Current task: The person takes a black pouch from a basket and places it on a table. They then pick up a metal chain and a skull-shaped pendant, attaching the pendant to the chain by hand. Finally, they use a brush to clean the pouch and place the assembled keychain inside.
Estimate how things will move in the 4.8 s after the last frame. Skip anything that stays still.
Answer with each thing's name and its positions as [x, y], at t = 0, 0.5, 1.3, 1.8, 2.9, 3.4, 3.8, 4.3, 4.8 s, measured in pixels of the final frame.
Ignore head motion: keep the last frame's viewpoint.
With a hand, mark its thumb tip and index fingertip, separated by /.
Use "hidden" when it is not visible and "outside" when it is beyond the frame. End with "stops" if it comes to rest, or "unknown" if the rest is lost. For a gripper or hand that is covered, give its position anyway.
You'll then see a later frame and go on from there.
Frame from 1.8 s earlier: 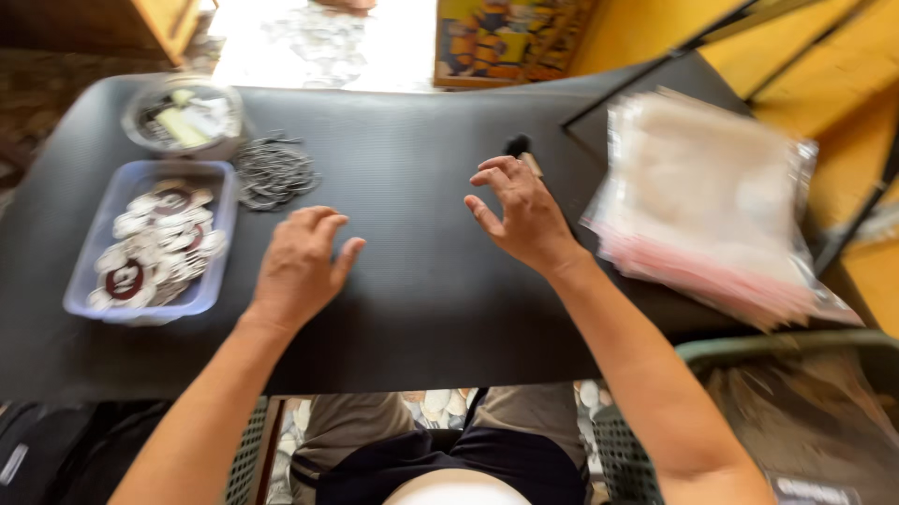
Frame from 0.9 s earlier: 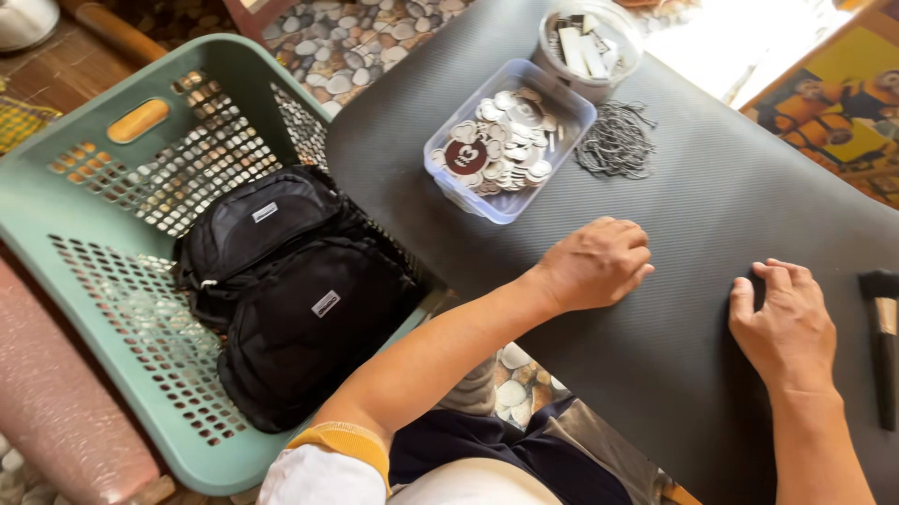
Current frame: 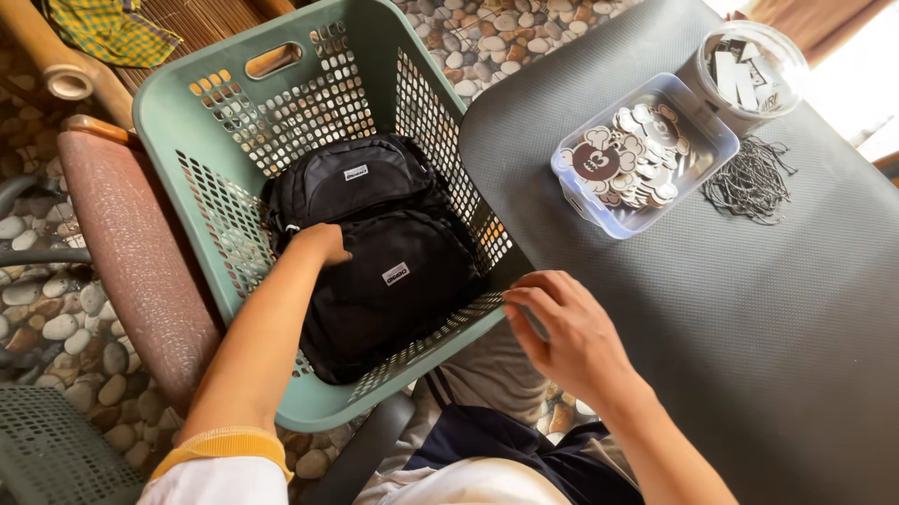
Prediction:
black zippered pouch: [391, 290] [384, 288] [352, 261] outside outside outside outside stops
left hand: [356, 253]/[342, 241] [372, 242]/[366, 223] [275, 150]/[336, 88] outside [806, 316]/[801, 293] [799, 316]/[798, 293] [794, 314]/[795, 290] [789, 312]/[787, 295] [816, 281]/[811, 273]
right hand: [507, 306]/[506, 300] [443, 274]/[452, 248] [532, 292]/[525, 262] outside outside outside [777, 207]/[791, 184] [775, 127]/[778, 123] [898, 296]/outside

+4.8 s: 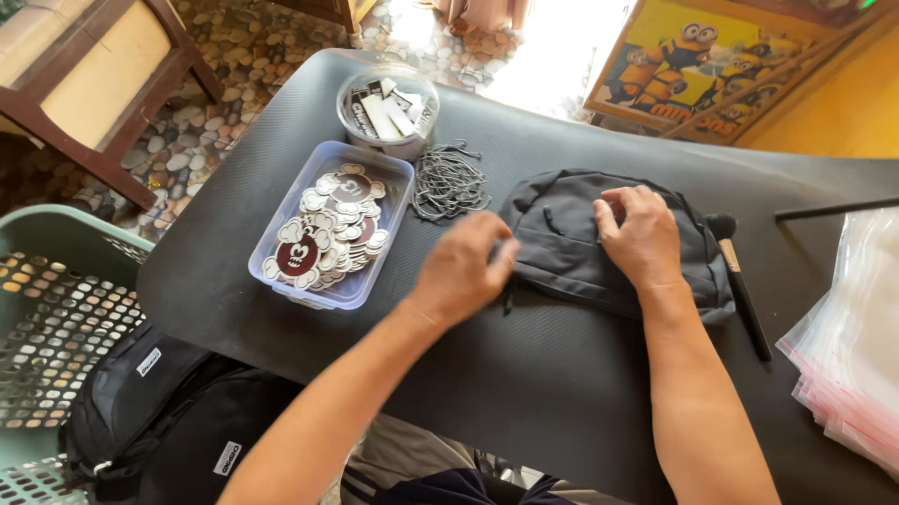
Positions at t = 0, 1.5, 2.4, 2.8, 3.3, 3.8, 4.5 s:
left hand: [514, 245]/[509, 240] [386, 84]/[387, 80] [570, 216]/[584, 214] [404, 98]/[401, 95] [363, 101]/[359, 97] [393, 104]/[394, 99] [476, 151]/[478, 144]
right hand: [597, 205]/[604, 200] [627, 198]/[627, 202] [661, 188]/[660, 193] [615, 206]/[622, 192] [614, 224]/[620, 205] [621, 217]/[622, 202] [613, 217]/[618, 204]

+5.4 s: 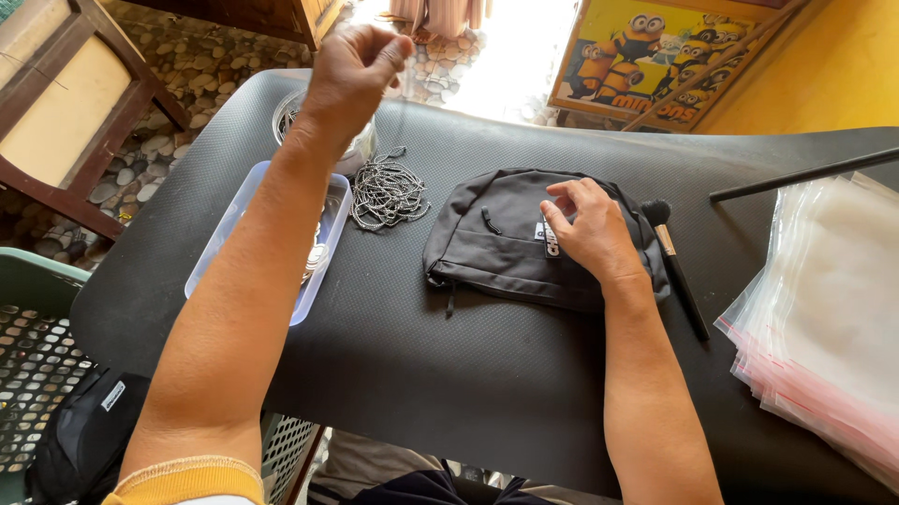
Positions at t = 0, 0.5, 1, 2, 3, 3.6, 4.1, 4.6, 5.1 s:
small metal ball chain: [399, 93] [513, 178] [521, 196] [513, 203] [520, 192] [513, 197] stops
skull and crossbones pendant: [288, 204] [288, 204] [286, 200] [281, 192] [520, 183] [519, 186] stops
left hand: [412, 42]/[410, 49] [515, 156]/[515, 163] [342, 175]/[336, 177] [277, 175]/[266, 175] [503, 175]/[504, 185] [506, 180]/[506, 184] stops
right hand: [546, 207]/[547, 196] [507, 192]/[511, 183] [527, 206]/[529, 198] [518, 212]/[514, 202] [524, 196]/[526, 189] [515, 203]/[518, 198] [510, 203]/[511, 196] stops

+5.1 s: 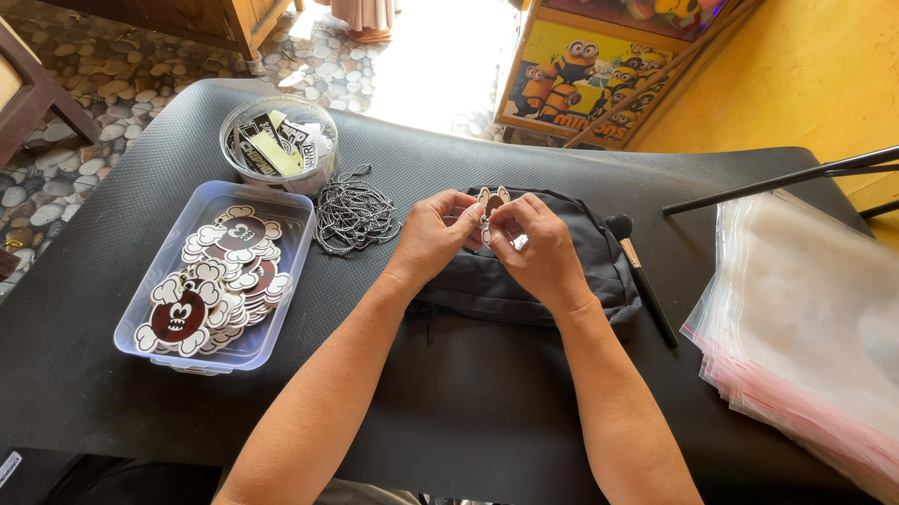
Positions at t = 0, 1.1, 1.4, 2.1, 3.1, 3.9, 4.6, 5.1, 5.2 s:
small metal ball chain: [487, 220] [486, 220] [485, 223] [481, 220] [451, 267] [442, 278] [427, 287] [417, 288] [414, 286]
skull and crossbones pendant: [493, 212] [495, 213] [496, 212] [496, 218] [477, 257] [461, 263] [459, 264] [453, 266] [451, 266]
left hand: [482, 206]/[484, 208] [482, 208]/[486, 210] [478, 222]/[491, 210] [482, 226]/[486, 207] [441, 271]/[441, 258] [451, 335]/[421, 330] [415, 303]/[411, 305] [410, 282]/[399, 288] [412, 278]/[401, 290]
right hand: [489, 230]/[490, 224] [493, 232]/[488, 225] [494, 230]/[491, 222] [493, 224]/[488, 215] [456, 280]/[463, 266] [447, 285]/[451, 283] [442, 298]/[446, 284] [428, 300]/[431, 277] [422, 302]/[427, 278]

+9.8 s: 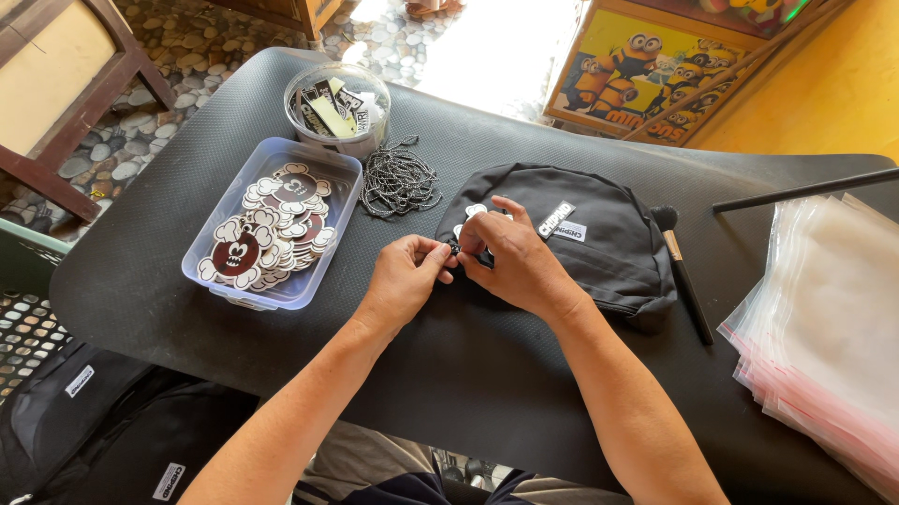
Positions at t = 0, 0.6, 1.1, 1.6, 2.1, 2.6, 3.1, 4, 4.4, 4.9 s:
small metal ball chain: [454, 250] [450, 251] [452, 255] [459, 254] [472, 251] [487, 232] [490, 219] stops
skull and crossbones pendant: [478, 230] [477, 226] [476, 233] [475, 231] [478, 232] [495, 248] [495, 241] [490, 248] [490, 240] [492, 241]
left hand: [446, 244]/[450, 252] [446, 258]/[453, 257] [446, 258]/[453, 258] [462, 260]/[457, 249] [467, 254]/[461, 256] [483, 233]/[480, 233] [493, 214]/[493, 210] [493, 226]/[485, 200] [490, 227]/[485, 216] [488, 231]/[487, 220]
right hand: [462, 259]/[467, 248] [458, 258]/[450, 246] [456, 260]/[457, 254] [460, 248]/[462, 245] [500, 254]/[505, 234] [498, 245]/[500, 238] [505, 226]/[502, 216] [491, 230]/[486, 219] [496, 221]/[491, 210] [495, 223]/[489, 214]

